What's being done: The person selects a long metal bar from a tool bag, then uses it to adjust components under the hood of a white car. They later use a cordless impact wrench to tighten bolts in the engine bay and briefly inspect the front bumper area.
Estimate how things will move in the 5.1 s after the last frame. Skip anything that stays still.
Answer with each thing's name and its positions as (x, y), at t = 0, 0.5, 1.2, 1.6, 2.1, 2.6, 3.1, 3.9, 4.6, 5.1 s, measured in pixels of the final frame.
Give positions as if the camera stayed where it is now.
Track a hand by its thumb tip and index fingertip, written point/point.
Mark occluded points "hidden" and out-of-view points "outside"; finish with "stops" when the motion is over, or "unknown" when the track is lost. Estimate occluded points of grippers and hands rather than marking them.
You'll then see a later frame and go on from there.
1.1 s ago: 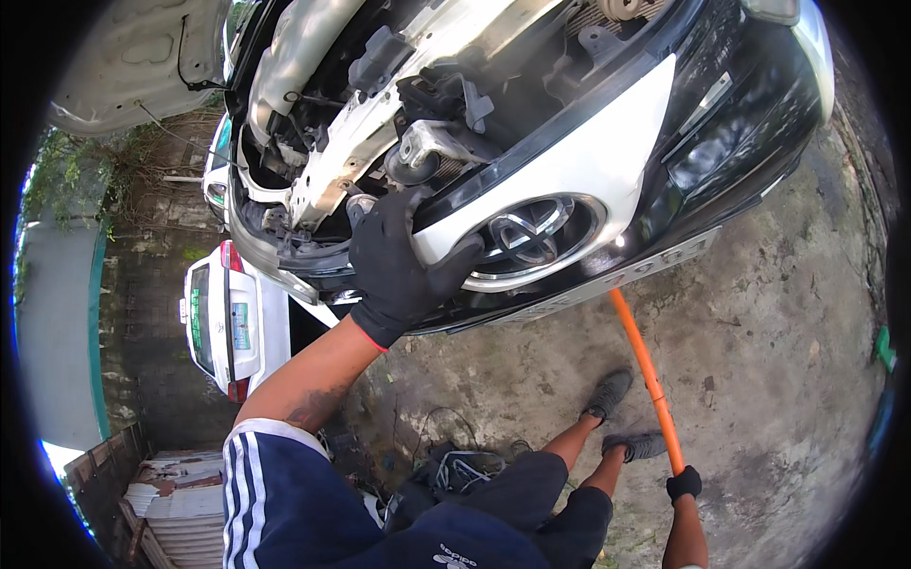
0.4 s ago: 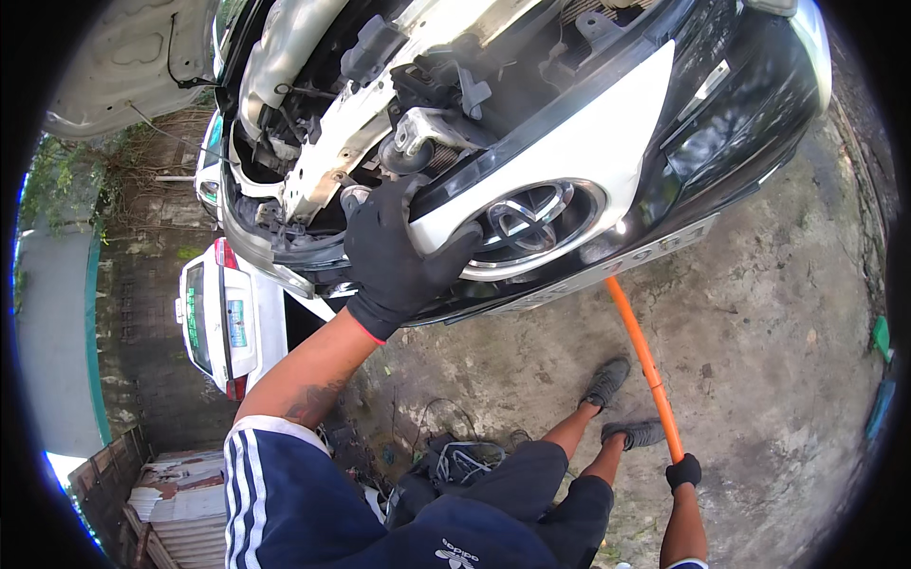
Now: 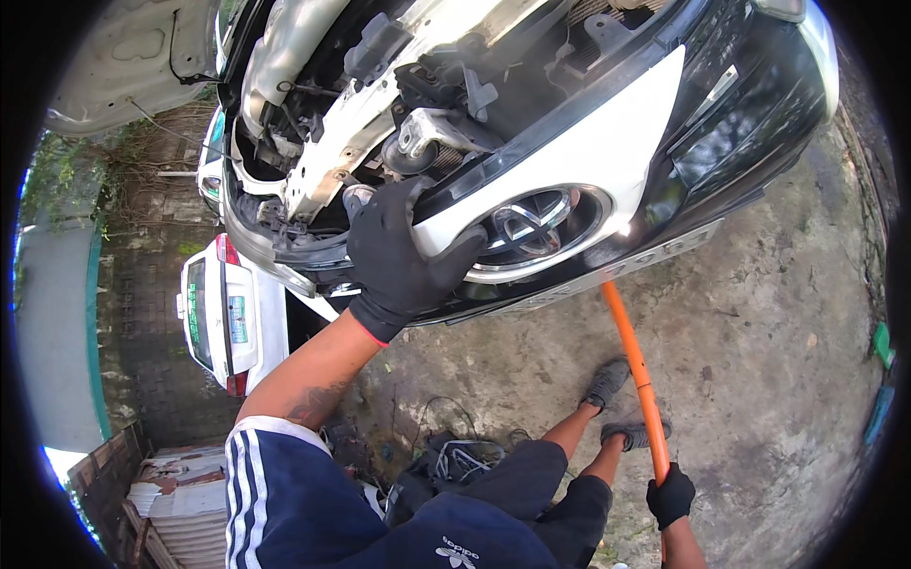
orange floor jack handle: (646, 395) (647, 393) (650, 395) (652, 396) (650, 395) (654, 385) (641, 404) (666, 401) (469, 425) (469, 425)
left hand: (467, 234)/(418, 175) (480, 239)/(427, 182) (482, 239)/(428, 182) (477, 236)/(423, 179) (481, 233)/(426, 179) (476, 236)/(419, 182) (480, 235)/(426, 178) (500, 237)/(438, 169) (329, 453)/(335, 455) (331, 414)/(337, 417)
right hand: (656, 482)/(669, 470) (650, 483)/(668, 469) (650, 482)/(672, 464) (661, 477)/(673, 458) (654, 480)/(674, 459) (670, 464)/(682, 444) (637, 487)/(667, 451) (668, 474)/(697, 434) (408, 368)/(420, 356) (369, 319)/(377, 325)

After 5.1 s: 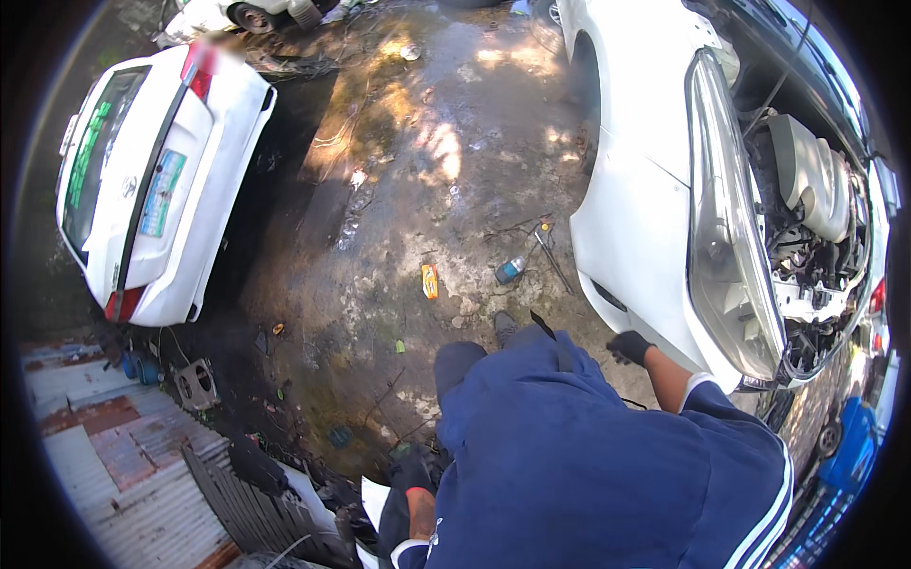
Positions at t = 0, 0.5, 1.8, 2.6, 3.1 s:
brake disc and caliper assembly: hidden (574, 113) (598, 137) (605, 133) (608, 139)
left hand: (404, 435)/(410, 437) (281, 299)/(287, 304) (616, 117)/(623, 115) (623, 103)/(632, 103) (623, 102)/(633, 102)
right hand: (605, 346)/(611, 355) (505, 242)/(516, 243) (623, 168)/(633, 168) (594, 194)/(604, 201) (545, 258)/(546, 271)

